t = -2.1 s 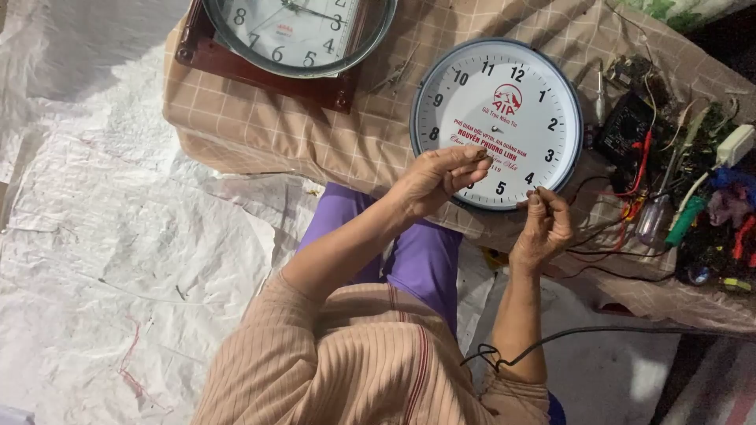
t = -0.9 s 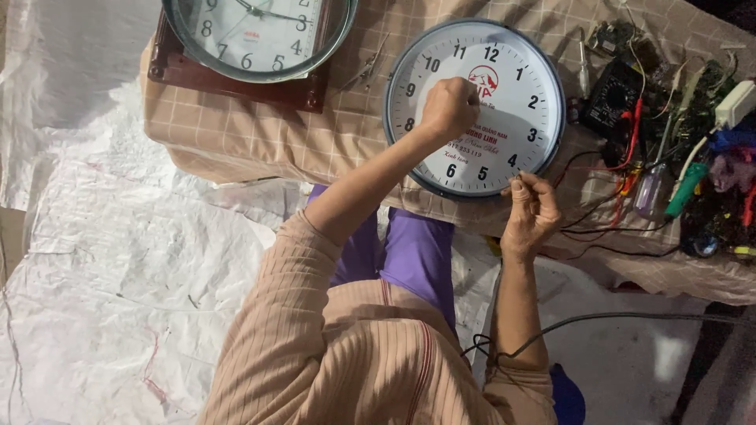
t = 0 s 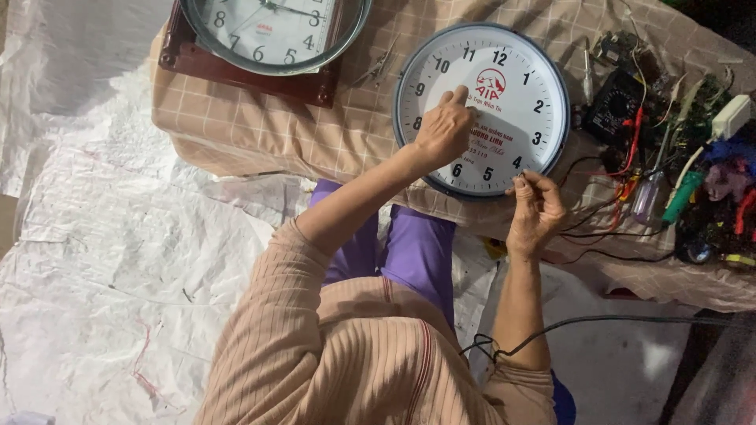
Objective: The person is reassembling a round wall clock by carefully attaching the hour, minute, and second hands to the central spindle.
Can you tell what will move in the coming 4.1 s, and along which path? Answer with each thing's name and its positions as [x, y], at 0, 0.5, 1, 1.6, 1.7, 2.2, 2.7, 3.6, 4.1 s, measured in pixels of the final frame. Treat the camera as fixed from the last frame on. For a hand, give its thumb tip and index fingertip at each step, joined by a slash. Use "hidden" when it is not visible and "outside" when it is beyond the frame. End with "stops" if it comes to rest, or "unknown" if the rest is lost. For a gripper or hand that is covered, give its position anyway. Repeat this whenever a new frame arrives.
small brass nut: [520, 174] [494, 127] [473, 116] [466, 119] [466, 118] [468, 121] [472, 121] stops
left hand: [461, 116]/[470, 117] [383, 170]/[388, 146] [390, 229]/[396, 225] [389, 121]/[380, 94] [387, 119]/[382, 93] [385, 118]/[378, 95] [385, 116]/[377, 95] stops
right hand: [521, 179]/[525, 175] [492, 133]/[494, 126] [472, 122]/[470, 114] [468, 125]/[468, 118] [466, 122]/[468, 116] [469, 125]/[462, 112] [475, 124]/[469, 110] [478, 124]/[464, 106] [484, 115]/[477, 97]

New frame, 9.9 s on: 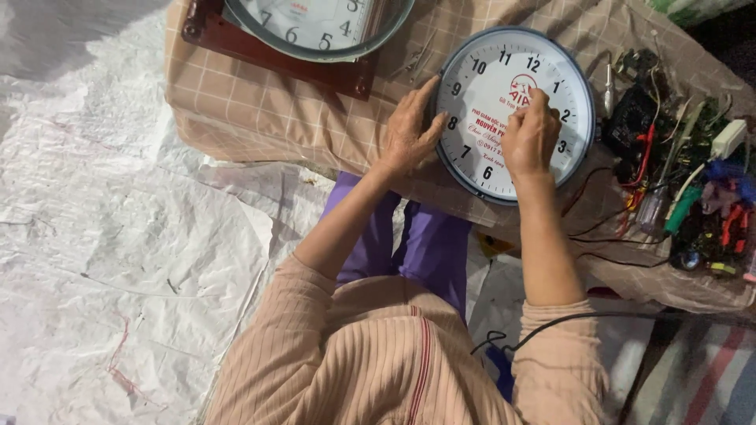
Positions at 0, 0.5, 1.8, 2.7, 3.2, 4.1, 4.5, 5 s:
red-handled pliers: [736, 218] [736, 218] [736, 218] [736, 218] [738, 237] [748, 278] [642, 224] [529, 173]
left hand: [446, 116]/[435, 76] [446, 117]/[434, 78] [448, 118]/[443, 81] [449, 121]/[446, 85] [450, 122]/[446, 85] [450, 123]/[443, 86] [452, 124]/[449, 87] [522, 205]/[534, 175]
right hand: [521, 117]/[527, 90] [513, 117]/[509, 90] [631, 231]/[645, 219] [701, 246]/[741, 244] [712, 245]/[736, 240] outside/[749, 263] [646, 240]/[631, 226] [528, 194]/[531, 175]

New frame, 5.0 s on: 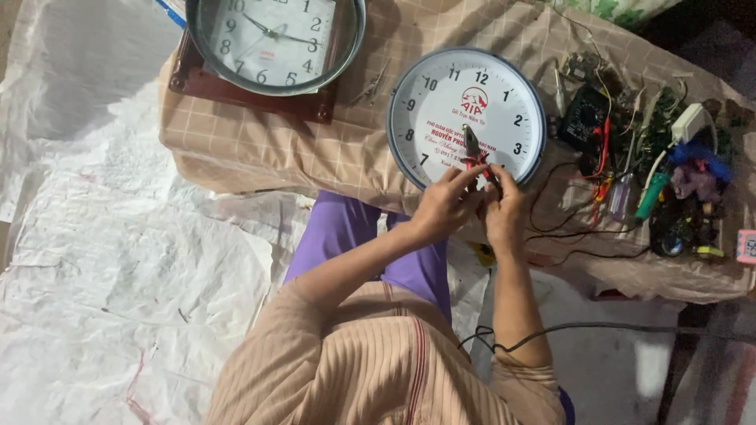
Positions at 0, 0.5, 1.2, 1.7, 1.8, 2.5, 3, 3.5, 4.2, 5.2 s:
red-handled pliers: [477, 163] [471, 154] [472, 153] [474, 153] [474, 153] [470, 155] [484, 150] [483, 148] [487, 145] [476, 154]
left hand: [482, 196]/[485, 165] [461, 187]/[468, 164] [467, 185]/[471, 164] [466, 177]/[476, 162] [469, 182]/[480, 165] [464, 183]/[469, 165] [487, 199]/[493, 163] [479, 178]/[493, 172] [489, 172]/[498, 166] [491, 172]/[480, 152]
right hand: [488, 184]/[488, 166] [491, 179]/[487, 160] [489, 172]/[487, 156] [482, 209]/[483, 158] [484, 211]/[478, 166] [499, 185]/[482, 170] [526, 162]/[504, 159] [528, 163]/[508, 155] [525, 200]/[511, 158] [498, 184]/[500, 178]

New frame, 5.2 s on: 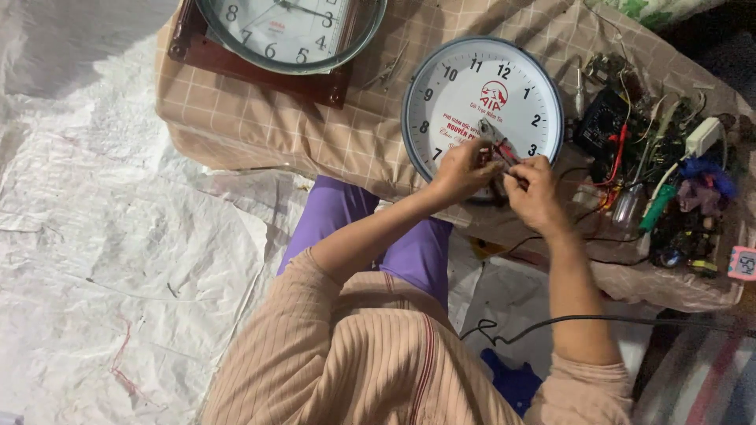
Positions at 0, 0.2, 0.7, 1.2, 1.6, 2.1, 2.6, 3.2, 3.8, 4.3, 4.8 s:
red-handled pliers: [496, 146] [487, 146] [487, 151] [501, 118] [497, 116] [496, 115] [495, 116] [494, 117] [495, 119] [504, 105] [509, 105]
left hand: [505, 166]/[495, 145] [498, 170]/[490, 142] [480, 153]/[482, 141] [501, 110]/[505, 102] [493, 88]/[495, 75] [494, 82]/[492, 75] [504, 77]/[503, 70] [510, 72]/[509, 67] [515, 79]/[522, 69] [535, 134]/[530, 37] [521, 122]/[532, 57]
right hand: [508, 179]/[510, 173] [507, 181]/[498, 171] [488, 179]/[498, 153] [508, 118]/[511, 122] [527, 117]/[521, 115] [522, 118]/[518, 115] [515, 120]/[515, 119] [515, 117]/[513, 118] [510, 122]/[510, 121] [508, 125]/[504, 127] [505, 123]/[503, 121]

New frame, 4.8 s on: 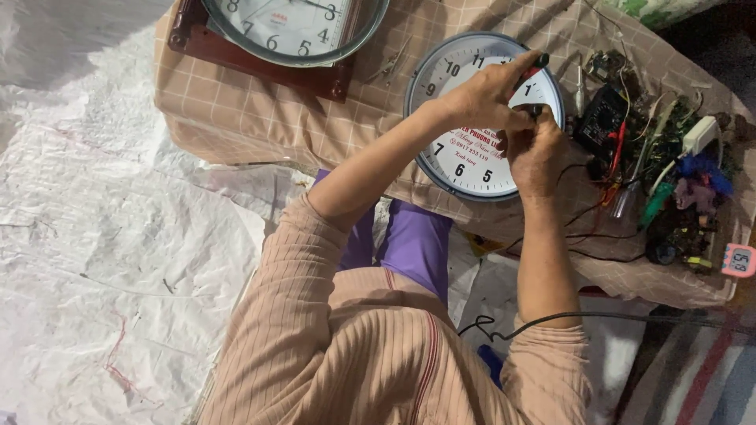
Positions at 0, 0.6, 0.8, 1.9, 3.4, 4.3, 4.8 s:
left hand: [526, 119]/[540, 55] [524, 123]/[536, 57] [518, 123]/[538, 66] [568, 83]/[573, 66] [572, 106]/[582, 78] [542, 112]/[559, 75] [553, 120]/[570, 32]
right hand: [511, 120]/[509, 118] [496, 125]/[517, 69] [491, 130]/[512, 77] [482, 115]/[527, 70] [493, 114]/[493, 105] [520, 160]/[531, 140] [487, 110]/[508, 81]

